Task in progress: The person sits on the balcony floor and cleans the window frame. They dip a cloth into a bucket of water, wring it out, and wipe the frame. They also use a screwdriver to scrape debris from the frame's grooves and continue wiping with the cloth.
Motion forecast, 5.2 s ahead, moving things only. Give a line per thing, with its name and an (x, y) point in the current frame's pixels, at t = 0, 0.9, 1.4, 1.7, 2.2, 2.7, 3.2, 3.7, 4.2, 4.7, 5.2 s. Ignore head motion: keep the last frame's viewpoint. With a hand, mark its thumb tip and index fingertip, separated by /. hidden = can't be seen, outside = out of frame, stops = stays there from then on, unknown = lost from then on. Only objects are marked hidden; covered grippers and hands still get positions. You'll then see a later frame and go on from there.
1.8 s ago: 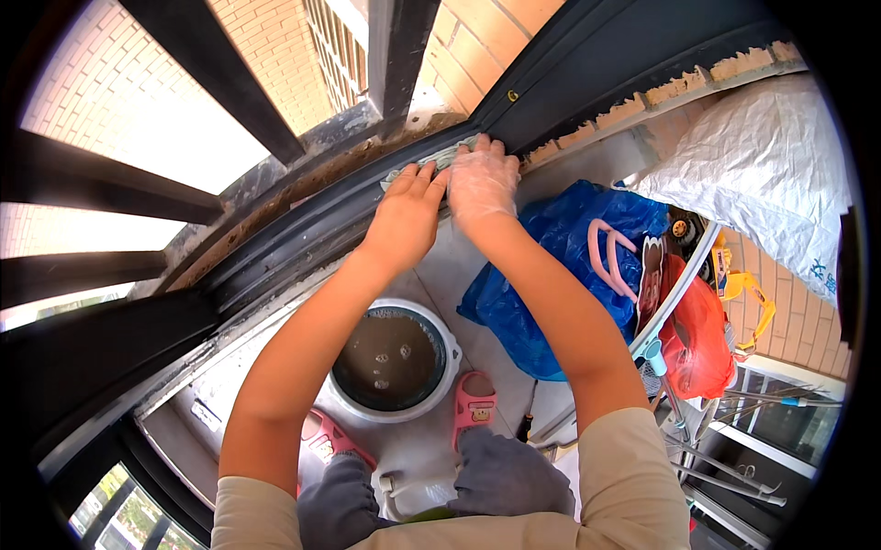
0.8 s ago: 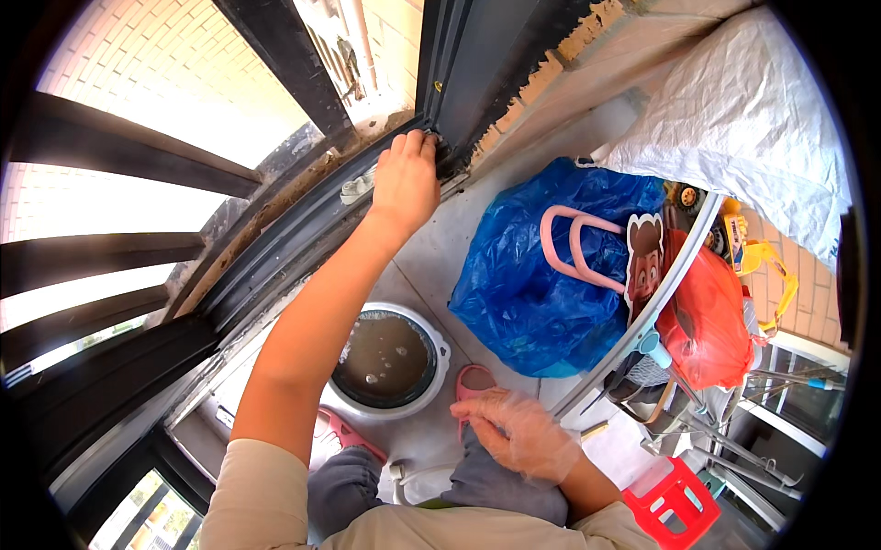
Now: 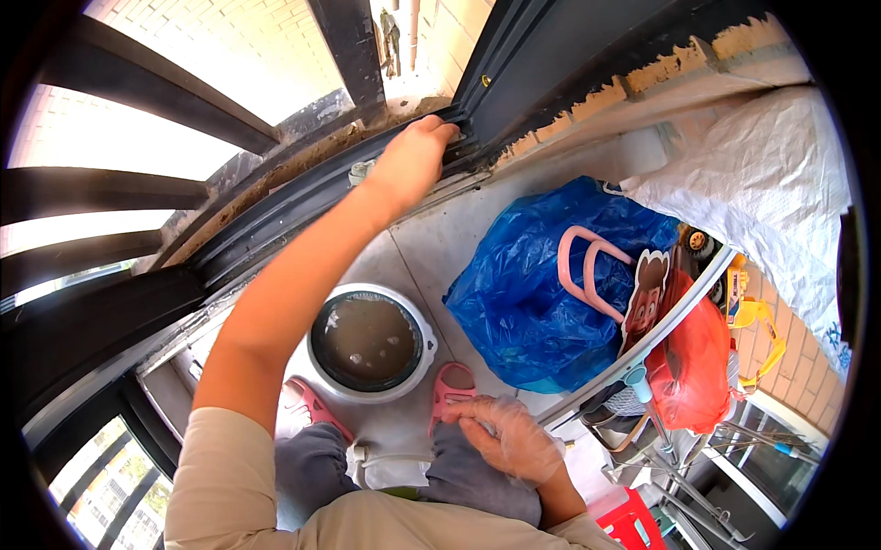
grey-green cleaning cloth: (379, 164) (438, 140) (380, 165) (405, 153) (400, 155) (400, 157) (392, 161) (390, 161) (355, 177) (362, 172) (395, 159)
left hand: (435, 154)/(452, 138) (429, 138)/(444, 123) (449, 125)/(447, 117) (463, 146)/(472, 129) (455, 137)/(465, 127) (459, 141)/(462, 129) (448, 127)/(448, 116) (452, 147)/(467, 140) (430, 157)/(440, 144) (420, 169)/(440, 145) (470, 159)/(473, 133)

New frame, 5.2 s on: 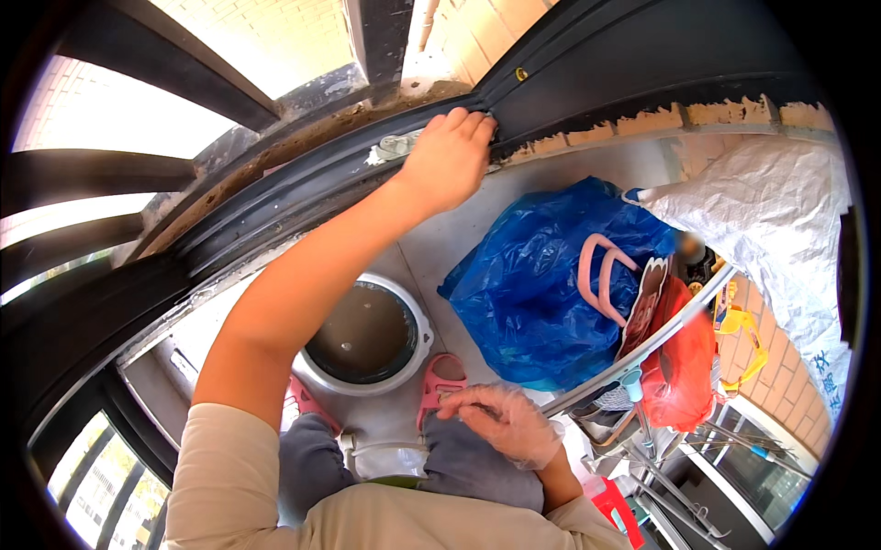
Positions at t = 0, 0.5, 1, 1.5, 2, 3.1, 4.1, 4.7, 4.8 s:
grey-green cleaning cloth: (403, 144) (313, 184) (319, 182) (312, 189) (284, 200) (281, 208) (238, 231) (293, 196) (296, 194)
left hand: (484, 151)/(488, 124) (386, 183)/(383, 160) (284, 213)/(287, 198) (294, 223)/(291, 202) (277, 218)/(275, 199) (243, 236)/(239, 226) (184, 249)/(170, 236) (208, 256)/(208, 252) (214, 257)/(210, 253)
right hand: (461, 413)/(444, 403) (436, 412)/(420, 401) (370, 178)/(371, 167) (352, 185)/(357, 179) (294, 201)/(296, 191) (323, 198)/(321, 173) (341, 183)/(329, 179) (411, 121)/(411, 121) (410, 121)/(413, 120)

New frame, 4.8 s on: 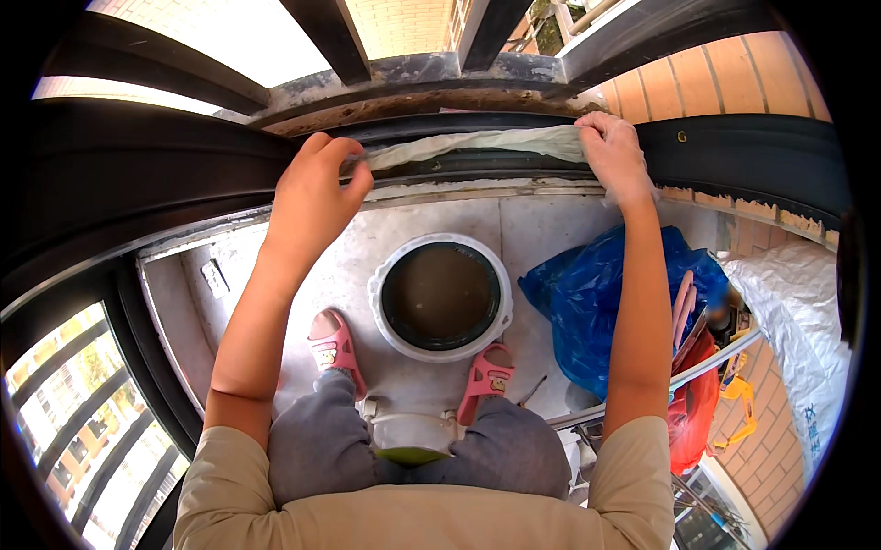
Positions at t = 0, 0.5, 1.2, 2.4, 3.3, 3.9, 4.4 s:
grey-green cleaning cloth: (471, 143) (482, 159) (448, 146) (424, 148) (365, 152) (409, 149) (422, 148)
left hand: (355, 167)/(353, 160) (360, 174)/(359, 175) (377, 173)/(379, 153) (361, 190)/(331, 163) (346, 194)/(329, 157) (352, 179)/(349, 157) (351, 176)/(351, 156)
right hand: (582, 129)/(578, 128) (590, 126)/(588, 122) (533, 161)/(533, 140) (536, 158)/(548, 150) (383, 175)/(390, 165) (483, 161)/(477, 158) (499, 167)/(497, 164)

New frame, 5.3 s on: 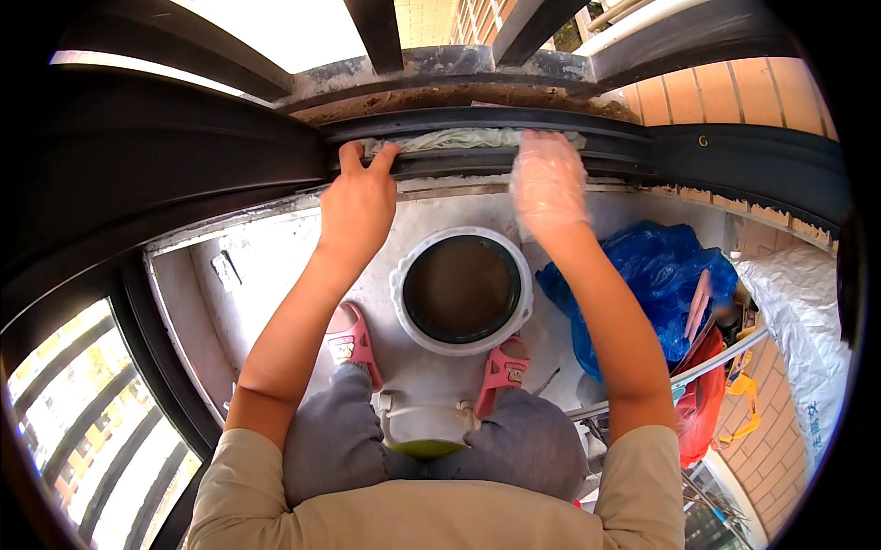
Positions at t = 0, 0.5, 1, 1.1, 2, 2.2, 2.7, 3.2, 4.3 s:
grey-green cleaning cloth: (463, 139) (395, 144) (390, 143) (379, 146) (362, 144) (388, 157) (470, 224) (459, 221) (351, 140)
left hand: (381, 179)/(391, 146) (379, 181)/(362, 147) (377, 172)/(358, 140) (373, 172)/(355, 139) (361, 153)/(356, 125) (388, 170)/(379, 139) (425, 225)/(430, 197) (427, 226)/(431, 215) (385, 254)/(393, 247)
right hand: (521, 156)/(525, 149) (418, 168)/(419, 145) (413, 166)/(416, 151) (399, 169)/(401, 151) (367, 159)/(373, 138) (391, 181)/(400, 145) (483, 219)/(477, 194) (466, 233)/(462, 202) (360, 161)/(357, 158)

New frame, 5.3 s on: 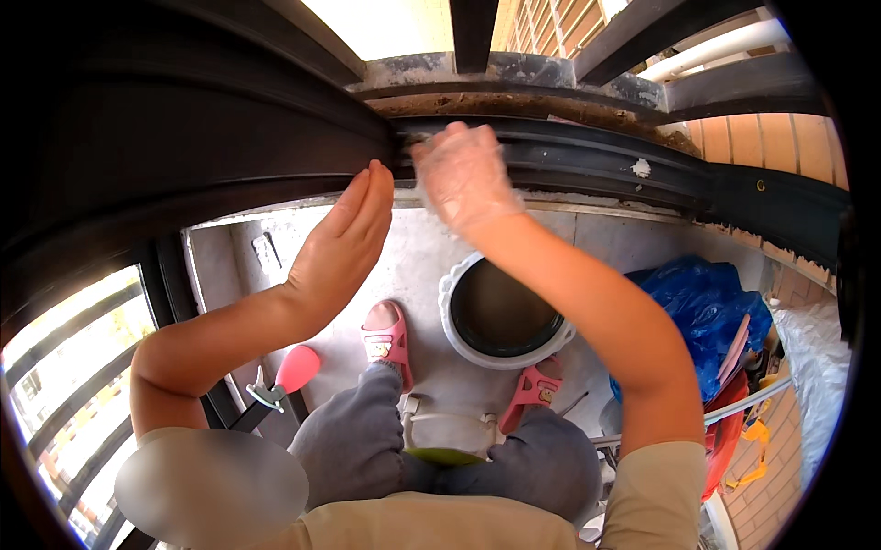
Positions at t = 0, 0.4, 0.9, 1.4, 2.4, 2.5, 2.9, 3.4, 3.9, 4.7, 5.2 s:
grey-green cleaning cloth: (416, 144) (396, 141) (640, 164) (569, 147) (666, 170) (674, 173) (611, 156) (430, 143) (525, 378) (561, 353) (493, 271)
left hand: (346, 231)/(371, 184) (346, 231)/(365, 187) (380, 275)/(392, 253) (413, 343)/(417, 329) (407, 367)/(409, 346) (407, 367)/(411, 346) (413, 374)/(420, 349) (430, 368)/(436, 349) (459, 401)/(469, 366) (424, 446)/(424, 427) (432, 495)/(435, 474)
right hand: (424, 168)/(426, 162) (412, 170)/(411, 166) (641, 181)/(637, 175) (573, 173)/(568, 158) (688, 187)/(686, 184) (680, 185)/(676, 181) (612, 171)/(609, 170) (458, 157)/(444, 136) (541, 388)/(521, 334) (558, 351)/(555, 324) (494, 279)/(496, 273)

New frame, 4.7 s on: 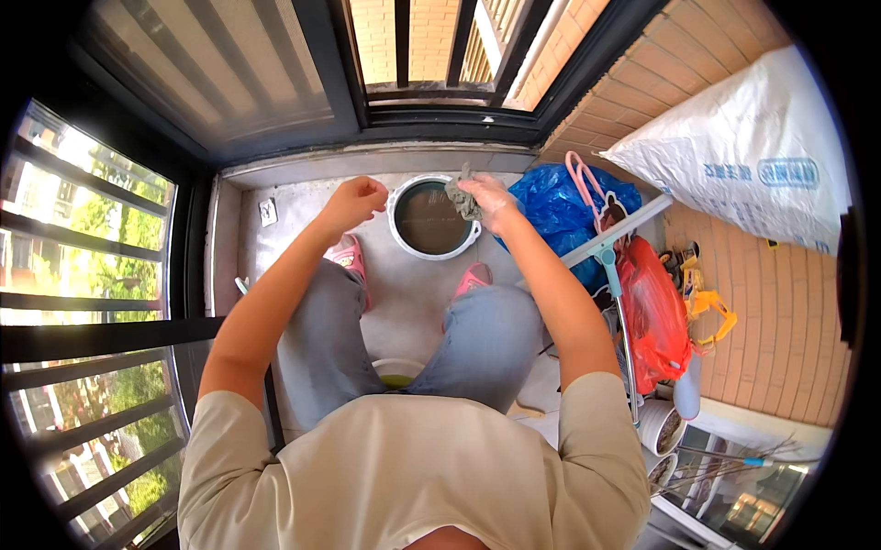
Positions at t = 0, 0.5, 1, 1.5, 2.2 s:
grey-green cleaning cloth: (464, 197) (428, 227) (438, 219) (426, 212) (426, 208)
left hand: (385, 198)/(385, 197) (391, 268)/(392, 256) (416, 215)/(416, 224) (429, 215)/(441, 217) (422, 193)/(422, 199)
right hand: (458, 183)/(457, 184) (429, 230)/(430, 230) (439, 224)/(438, 218) (424, 219)/(429, 212) (433, 217)/(434, 207)

